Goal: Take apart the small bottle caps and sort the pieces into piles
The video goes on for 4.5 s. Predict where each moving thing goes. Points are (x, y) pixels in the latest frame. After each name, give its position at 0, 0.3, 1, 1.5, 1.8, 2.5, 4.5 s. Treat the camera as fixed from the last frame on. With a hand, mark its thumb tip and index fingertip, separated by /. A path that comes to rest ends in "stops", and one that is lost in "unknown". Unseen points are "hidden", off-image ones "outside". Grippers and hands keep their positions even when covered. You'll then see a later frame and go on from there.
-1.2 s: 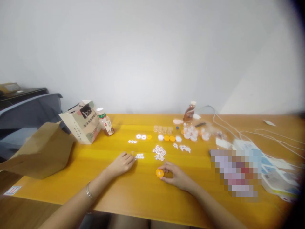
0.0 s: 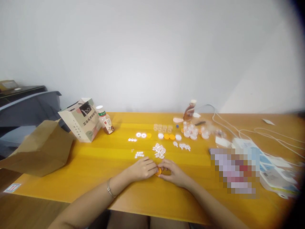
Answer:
orange plastic disc: (159, 171) (159, 171) (157, 171) (157, 171) (157, 171) (160, 166) (134, 133)
left hand: (155, 171)/(156, 170) (154, 172)/(155, 171) (143, 156)/(143, 157) (129, 151)/(129, 152) (128, 152)/(130, 151) (154, 167)/(156, 169) (136, 148)/(138, 149)
right hand: (159, 175)/(158, 171) (158, 175)/(157, 171) (159, 175)/(156, 169) (159, 175)/(157, 169) (159, 175)/(157, 169) (161, 173)/(158, 162) (187, 140)/(189, 139)

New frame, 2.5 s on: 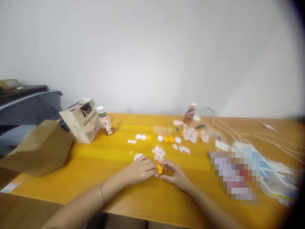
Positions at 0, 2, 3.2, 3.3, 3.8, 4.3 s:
orange plastic disc: (159, 169) (133, 135) stops
clear plastic cap cover: hidden (193, 143) (155, 173) stops
left hand: (153, 170)/(155, 171) (136, 150)/(138, 151) (158, 187)/(156, 173) (159, 183)/(157, 175) stops
right hand: (160, 176)/(157, 164) (186, 143)/(189, 142) (156, 178)/(157, 174) (156, 178)/(158, 173) (157, 176)/(154, 175) (154, 179)/(152, 172)

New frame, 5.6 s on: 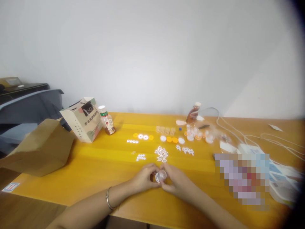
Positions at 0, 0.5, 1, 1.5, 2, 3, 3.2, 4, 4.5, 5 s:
clear plastic cap cover: (163, 175) (164, 164) (152, 129) stops
small white plastic insert: hidden (160, 178) (160, 178) (160, 178) (160, 175) (161, 179) (161, 177) (158, 159) (159, 162) (161, 162)
left hand: (162, 185)/(161, 176) (163, 172)/(162, 158) (153, 130)/(152, 127) (154, 129)/(153, 125) (162, 180)/(165, 175) (159, 180)/(164, 178) (161, 179)/(164, 174) (160, 163)/(161, 158) (159, 162)/(160, 159) (157, 163)/(160, 162)
right hand: (164, 181)/(163, 178) (163, 170)/(162, 159) (162, 188)/(162, 174) (162, 182)/(161, 178) (161, 181)/(160, 178) (161, 183)/(162, 182) (160, 182)/(161, 181) (159, 161)/(157, 160) stops

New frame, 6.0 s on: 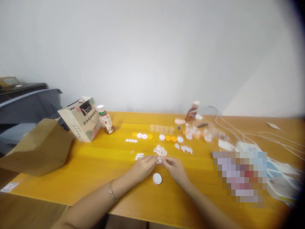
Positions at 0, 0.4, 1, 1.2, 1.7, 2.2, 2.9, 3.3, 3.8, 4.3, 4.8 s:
small white plastic insert: (160, 161) (160, 161) (157, 152) (157, 152) (156, 151) (157, 155) (156, 155) (149, 148) (149, 148) (157, 158) (197, 149)
thin white plastic ring: (161, 161) (161, 161) (168, 151) (167, 152) (160, 157) (158, 157) (158, 157) (161, 158) (159, 153) hidden hidden
left hand: (156, 162)/(160, 161) (157, 162)/(161, 157) (157, 153)/(158, 152) (158, 155)/(158, 152) (156, 155)/(156, 159) (157, 152)/(155, 162) (156, 153)/(153, 162) (150, 146)/(147, 155) (150, 147)/(148, 155) (159, 157)/(155, 166) (156, 159)/(156, 164)
right hand: (160, 158)/(157, 160) (161, 158)/(160, 157) (169, 151)/(169, 151) (168, 152)/(168, 151) (161, 157)/(160, 160) (162, 155)/(160, 156) (160, 159)/(160, 161) (163, 159)/(161, 162) (161, 154)/(159, 155) (158, 158)/(157, 157) (199, 148)/(198, 147)

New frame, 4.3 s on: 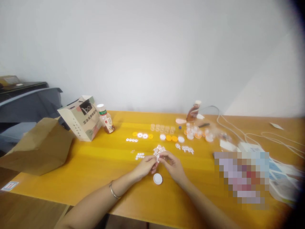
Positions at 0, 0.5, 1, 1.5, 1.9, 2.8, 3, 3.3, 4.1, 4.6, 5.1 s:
round white cap lid: (158, 179) (158, 179) (158, 180) (159, 178) (160, 177) (163, 135) stops
small white plastic insert: (158, 158) (198, 149) (195, 153) stops
tiny white plastic plug: hidden hidden hidden hidden hidden (159, 181) (159, 181) (158, 177) (159, 173) stops
left hand: (159, 157)/(155, 166) (157, 160)/(156, 165) (155, 187)/(159, 177) (157, 187)/(158, 175) (157, 185)/(158, 175) (156, 185)/(159, 174) (156, 185)/(159, 175) (153, 181)/(159, 173) (157, 175)/(156, 174) (158, 175)/(155, 176) (138, 163)/(138, 164)
right hand: (158, 159)/(158, 157) (200, 148)/(200, 148) (196, 151)/(197, 152) (158, 186)/(160, 176) (161, 180)/(161, 177) (163, 137)/(164, 136) (162, 136)/(165, 132) (160, 170)/(160, 163) (157, 180)/(159, 173) stops

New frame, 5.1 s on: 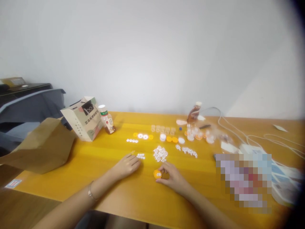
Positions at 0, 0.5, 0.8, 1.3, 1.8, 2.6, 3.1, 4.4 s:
left hand: (138, 163)/(138, 164) (137, 161)/(140, 161) (151, 170)/(151, 169) (161, 175)/(159, 174) (154, 167)/(152, 167) (149, 167)/(149, 166) (155, 175)/(154, 174) (131, 153)/(132, 152)

